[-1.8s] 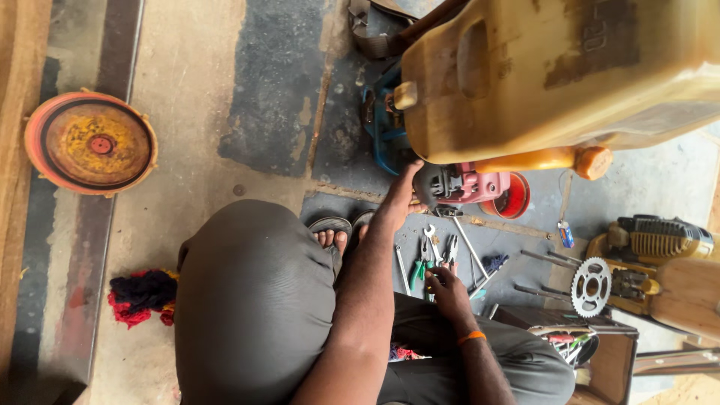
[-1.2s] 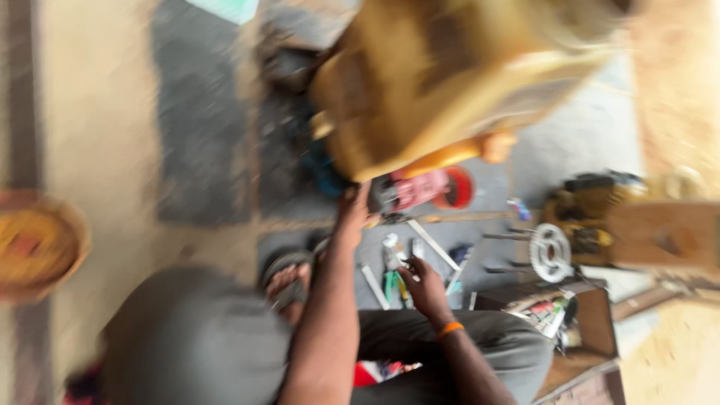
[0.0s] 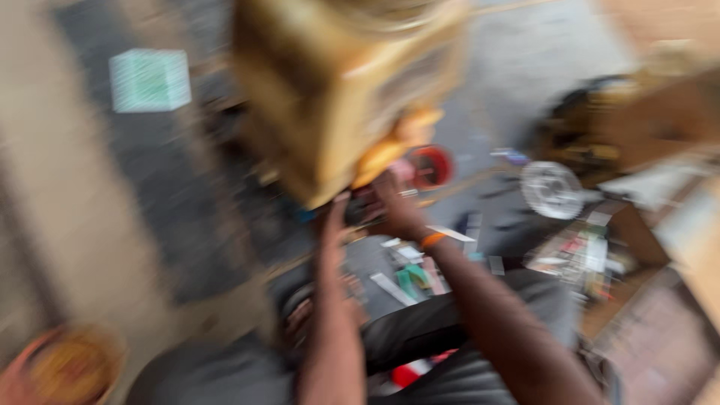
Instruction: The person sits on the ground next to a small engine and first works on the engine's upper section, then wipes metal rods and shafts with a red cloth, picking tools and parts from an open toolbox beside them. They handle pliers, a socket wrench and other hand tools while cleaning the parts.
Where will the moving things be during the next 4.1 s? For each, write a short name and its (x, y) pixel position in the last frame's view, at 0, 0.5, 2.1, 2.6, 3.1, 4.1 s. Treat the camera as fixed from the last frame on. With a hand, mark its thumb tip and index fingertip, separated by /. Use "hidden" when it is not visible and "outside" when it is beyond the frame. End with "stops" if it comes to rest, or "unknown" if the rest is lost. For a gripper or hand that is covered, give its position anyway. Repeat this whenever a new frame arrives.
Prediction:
yellow tank sprayer with pink engine: (343, 101) (333, 99) hidden hidden (255, 50) (255, 50)
left hand: (343, 195)/(332, 186) (344, 215)/(343, 202) unknown
right hand: (365, 233)/(371, 170) (357, 244)/(367, 174) (369, 316)/(370, 291) (367, 306)/(370, 284) (567, 301)/(578, 288) (430, 157)/(429, 152)

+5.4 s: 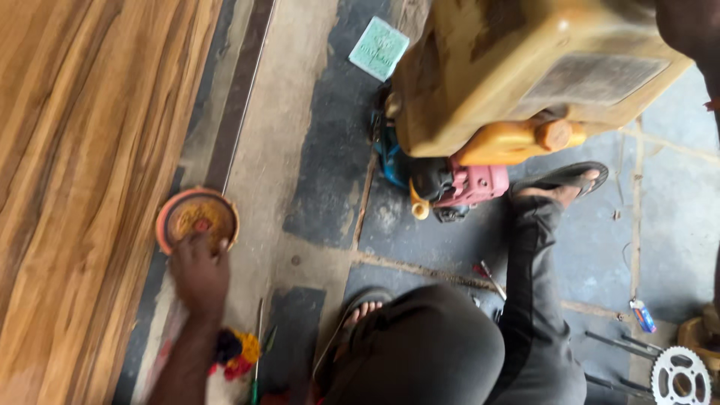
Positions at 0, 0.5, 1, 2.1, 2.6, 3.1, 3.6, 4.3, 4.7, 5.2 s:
round yellow tank lid: (198, 223) (197, 226) (272, 159) outside outside outside outside outside outside outside
left hand: (227, 245)/(210, 232) (213, 271)/(204, 248) (271, 200)/(260, 182) outside outside outside outside outside outside outside

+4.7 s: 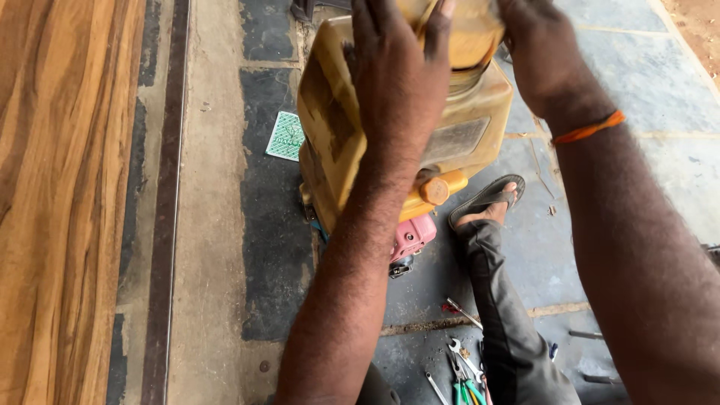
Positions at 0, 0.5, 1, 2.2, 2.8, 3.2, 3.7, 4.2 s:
round yellow tank lid: (450, 28) (436, 45) (439, 42) (436, 48) (441, 43) (438, 39) (444, 38) (439, 31)
left hand: (442, 9)/outside (445, 59)/outside (452, 69)/outside (442, 85)/(373, 6) (393, 50)/(362, 21) (424, 71)/outside (419, 3)/outside unknown
right hand: (505, 3)/outside (491, 25)/outside (491, 10)/(472, 11) (486, 17)/(472, 16) (517, 13)/(498, 24) (501, 4)/(487, 22) (441, 82)/(504, 17) (493, 56)/(503, 13)

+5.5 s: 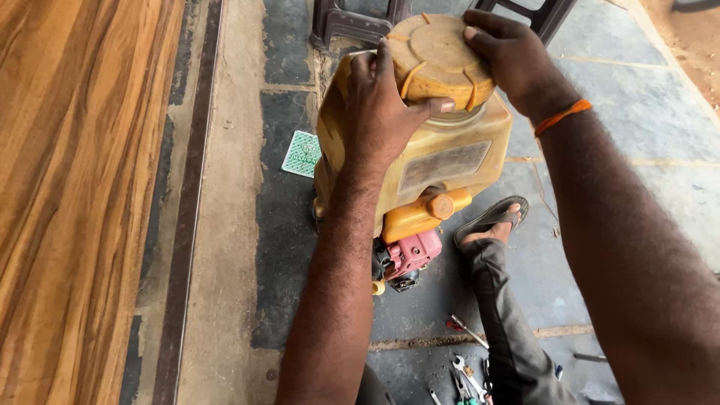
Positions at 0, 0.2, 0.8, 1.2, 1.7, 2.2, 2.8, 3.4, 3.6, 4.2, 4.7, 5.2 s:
left hand: (450, 110)/(378, 40) (449, 115)/(383, 46) (381, 74)/(360, 32) (394, 68)/(351, 16) (408, 84)/(360, 34) (413, 116)/(375, 52) (368, 77)/(362, 63) (369, 69)/(352, 62) (404, 84)/(352, 56) (414, 92)/(365, 65) (460, 123)/(371, 64) (443, 113)/(374, 71)
right hand: (473, 34)/(467, 19) (471, 34)/(464, 19) (517, 21)/(523, 64) (511, 15)/(518, 57) (456, 120)/(510, 95) (457, 103)/(485, 100) (498, 94)/(505, 81) (381, 236)/(393, 193) (465, 168)/(484, 125) (434, 142)/(448, 118) (496, 91)/(498, 95) (477, 99)/(494, 112)

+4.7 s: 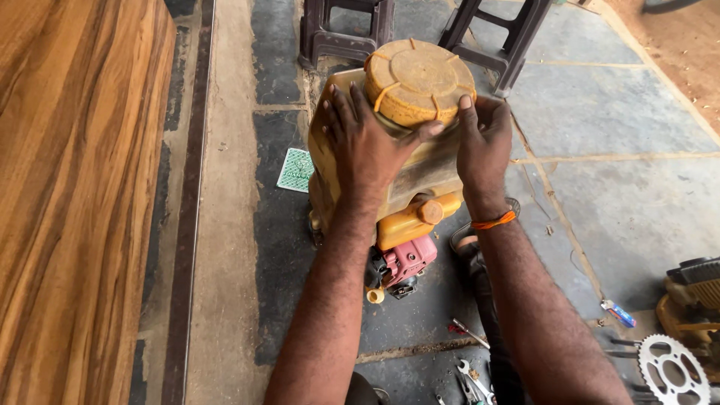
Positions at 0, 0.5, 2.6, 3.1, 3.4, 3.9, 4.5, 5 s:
yellow tank sprayer with pink engine: (399, 180) (398, 181) (385, 226) stops
green-handled screwdriver with steel shaft: hidden hidden outside outside outside outside (656, 381) outside
left hand: (435, 133)/(349, 85) (419, 125)/(352, 91) (248, 391)/(233, 383) outside outside outside outside/(569, 381) outside
right hand: (466, 103)/(469, 106) (449, 111)/(466, 122) unknown

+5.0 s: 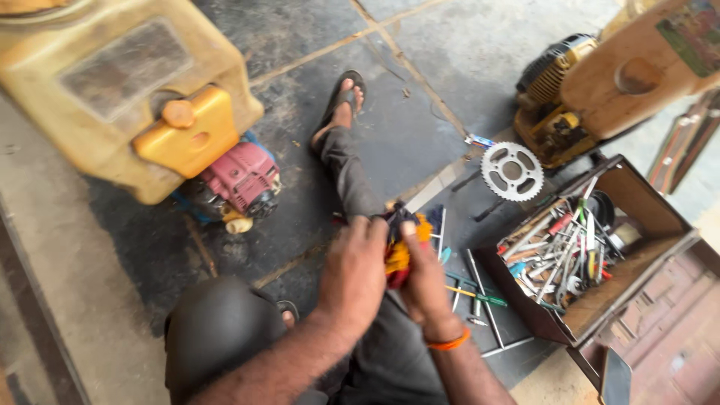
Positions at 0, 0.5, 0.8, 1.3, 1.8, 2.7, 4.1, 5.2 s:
red, yellow and dark rag: (403, 245) (496, 213) (495, 261) (498, 283) (590, 275) (498, 345) (519, 250) (439, 350)
green-handled screwdriver with steel shaft: (416, 202) (443, 257) (426, 258) (472, 289) (554, 260) hidden hidden hidden
green-handled screwdriver with yellow shaft: (468, 294) (468, 294) (468, 294) (468, 294) (468, 294) (496, 300) (485, 274) (454, 235)
left hand: (377, 242)/(377, 229) (426, 288)/(413, 281) (403, 291)/(390, 275) (410, 318)/(392, 273) (363, 288)/(349, 248) (465, 277)/(445, 245) (452, 287)/(437, 324) (430, 263)/(436, 269)
right hand: (414, 223)/(398, 218) (507, 194)/(495, 196) (526, 234)/(497, 239) (498, 267)/(485, 269) (564, 279)/(568, 276) (474, 331)/(470, 330) (562, 235)/(511, 227) (404, 341)/(390, 340)

